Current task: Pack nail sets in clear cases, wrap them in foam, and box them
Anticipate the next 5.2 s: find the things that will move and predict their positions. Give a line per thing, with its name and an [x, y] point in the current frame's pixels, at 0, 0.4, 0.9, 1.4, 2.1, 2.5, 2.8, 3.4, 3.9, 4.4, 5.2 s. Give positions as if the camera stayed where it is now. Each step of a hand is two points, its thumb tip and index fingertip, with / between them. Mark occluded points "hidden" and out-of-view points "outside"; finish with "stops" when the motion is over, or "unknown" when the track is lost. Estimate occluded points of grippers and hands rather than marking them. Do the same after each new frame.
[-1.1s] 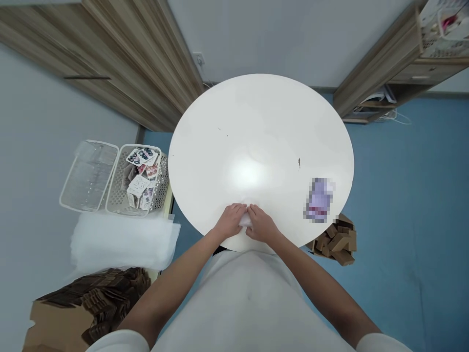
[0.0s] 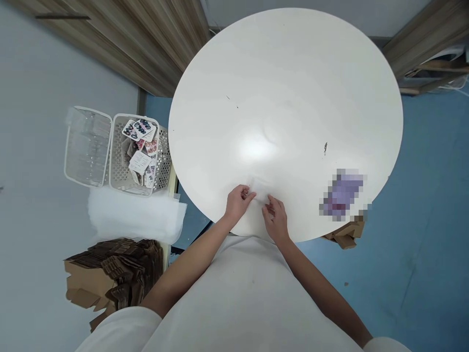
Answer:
white foam-wrapped nail case: [260, 190] [236, 178] [189, 154] [187, 152] stops
brown cardboard mailer box: [89, 287] [89, 287] [89, 287] [89, 287] [89, 287] [89, 287] [89, 287] [89, 287] [104, 284] [92, 295] [79, 312]
left hand: [256, 194]/[251, 191] [229, 189]/[227, 183] [181, 169]/[180, 158] [179, 169]/[178, 155] [174, 190]/[177, 181] [177, 240]/[182, 229] [137, 285]/[139, 269] [107, 323]/[102, 310] [122, 314]/[117, 304] [106, 320]/[117, 313] outside
right hand: [268, 209]/[270, 196] [243, 197]/[244, 185] [194, 171]/[195, 159] [191, 171]/[192, 156] [201, 218]/[204, 197] [214, 244]/[209, 227] [191, 263]/[184, 251] [103, 338]/[108, 310] [110, 305]/[118, 279] [106, 333]/[110, 317] [76, 324]/[63, 303]

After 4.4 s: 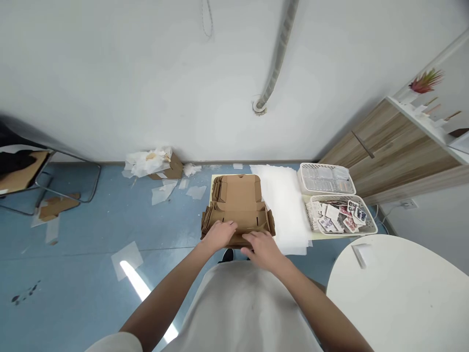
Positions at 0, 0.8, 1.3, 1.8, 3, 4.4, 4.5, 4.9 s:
brown cardboard mailer box: [239, 203] [246, 210] [268, 223] [325, 259] outside [375, 349] stops
left hand: [235, 230]/[233, 234] [228, 250]/[232, 239] [229, 230]/[228, 210] [281, 247]/[287, 224] [378, 339]/[381, 339] outside outside outside
right hand: [245, 248]/[245, 237] [273, 234]/[278, 215] [295, 261]/[306, 245] [382, 349]/[367, 324] outside outside outside outside

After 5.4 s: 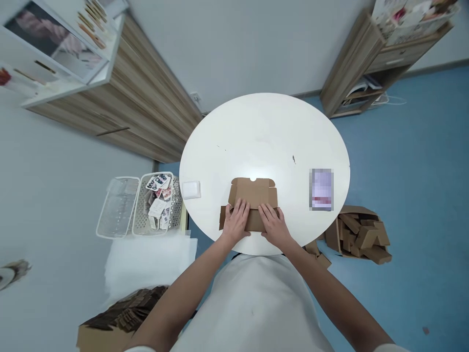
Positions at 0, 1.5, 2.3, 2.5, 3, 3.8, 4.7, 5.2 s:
brown cardboard mailer box: [253, 206] [248, 218] [250, 213] [249, 212] [247, 211] [257, 223] [259, 213] [261, 203]
left hand: [249, 233]/[251, 204] [233, 233]/[232, 229] [231, 226]/[231, 223] [235, 231]/[229, 219] [240, 243]/[232, 209] [247, 257]/[243, 220] [253, 249]/[243, 214] [252, 227]/[243, 216]
right hand: [262, 230]/[257, 207] [264, 243]/[253, 218] [265, 243]/[254, 213] [265, 242]/[253, 212] [265, 238]/[262, 210] [275, 243]/[277, 231] [282, 231]/[282, 229] [283, 225]/[286, 214]

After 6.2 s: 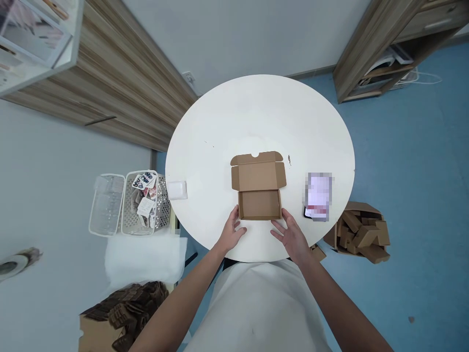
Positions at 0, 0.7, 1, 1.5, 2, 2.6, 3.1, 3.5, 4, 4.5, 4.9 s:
white foam-wrapped nail case: [177, 190] [177, 190] [177, 190] [179, 189] [191, 196] [243, 198] [257, 200] [259, 202] [257, 206] stops
brown cardboard mailer box: [259, 189] [257, 186] [257, 186] [257, 186] [257, 186] [257, 186] [257, 186] [257, 186] [256, 189] [252, 197] [250, 196]
left hand: [244, 228]/[238, 204] [232, 229]/[229, 209] [182, 215]/[176, 207] [174, 199]/[170, 188] [179, 203]/[178, 196] [231, 209]/[228, 201] [252, 213]/[249, 202] [257, 220]/[252, 203] [240, 213]/[235, 201] [234, 221]/[236, 208] [215, 188]/[222, 184]
right hand: [290, 217]/[284, 209] [266, 233]/[273, 225] [211, 220]/[217, 215] [172, 195]/[180, 184] [185, 202]/[192, 191] [245, 212]/[249, 196] [268, 214]/[267, 197] [271, 215]/[267, 197] [282, 211]/[281, 197] [275, 225]/[273, 211] [296, 175]/[283, 177]

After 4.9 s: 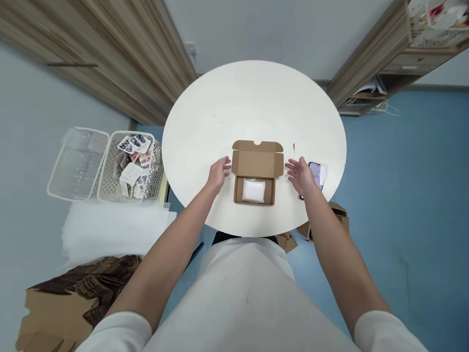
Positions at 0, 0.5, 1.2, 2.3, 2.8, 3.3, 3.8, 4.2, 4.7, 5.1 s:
brown cardboard mailer box: [256, 174] [252, 178] [247, 187] [248, 193] [244, 198] [243, 199] [240, 200] [246, 207] [252, 208] [252, 208]
left hand: [224, 161]/[229, 159] [223, 154]/[236, 159] [227, 181]/[234, 180] [231, 214]/[231, 191] [227, 199]/[227, 191] [224, 196]/[226, 185] [221, 199]/[225, 191] [225, 217]/[229, 208] [242, 218]/[233, 199] [243, 216]/[234, 200]
right hand: [301, 159]/[287, 162] [291, 163]/[268, 166] [273, 190]/[266, 184] [251, 220]/[266, 200] [267, 204]/[268, 194] [264, 205]/[260, 201] [258, 212]/[261, 196] [264, 224]/[262, 215] [262, 239]/[271, 217] [269, 231]/[270, 217]

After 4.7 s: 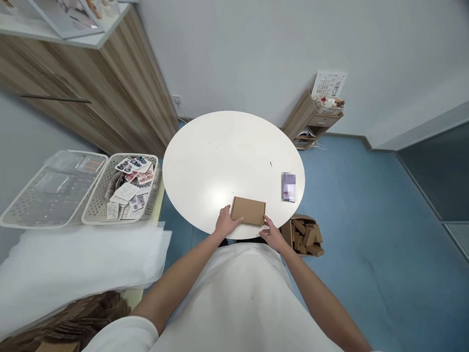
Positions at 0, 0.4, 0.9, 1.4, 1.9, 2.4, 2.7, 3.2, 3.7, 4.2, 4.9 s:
brown cardboard mailer box: [248, 211] [247, 212] [246, 214] [251, 210] [285, 237] [328, 251] [356, 255] [352, 245] hidden hidden hidden
left hand: [242, 219]/[231, 206] [242, 219]/[232, 207] [235, 219]/[221, 213] [242, 213]/[235, 208] [278, 228]/[274, 220] [328, 240]/[321, 232] [357, 247]/[349, 235] [340, 248]/[333, 238] [298, 239]/[291, 228] [215, 245]/[212, 236] [158, 264]/[156, 254]
right hand: [261, 233]/[264, 216] [265, 226]/[263, 216] [264, 215]/[262, 204] [269, 216]/[268, 204] [301, 250]/[304, 243] [343, 268]/[344, 267] [373, 272]/[371, 272] [349, 262]/[347, 260] [311, 246]/[308, 240] [241, 247]/[239, 236] [190, 238]/[189, 230]

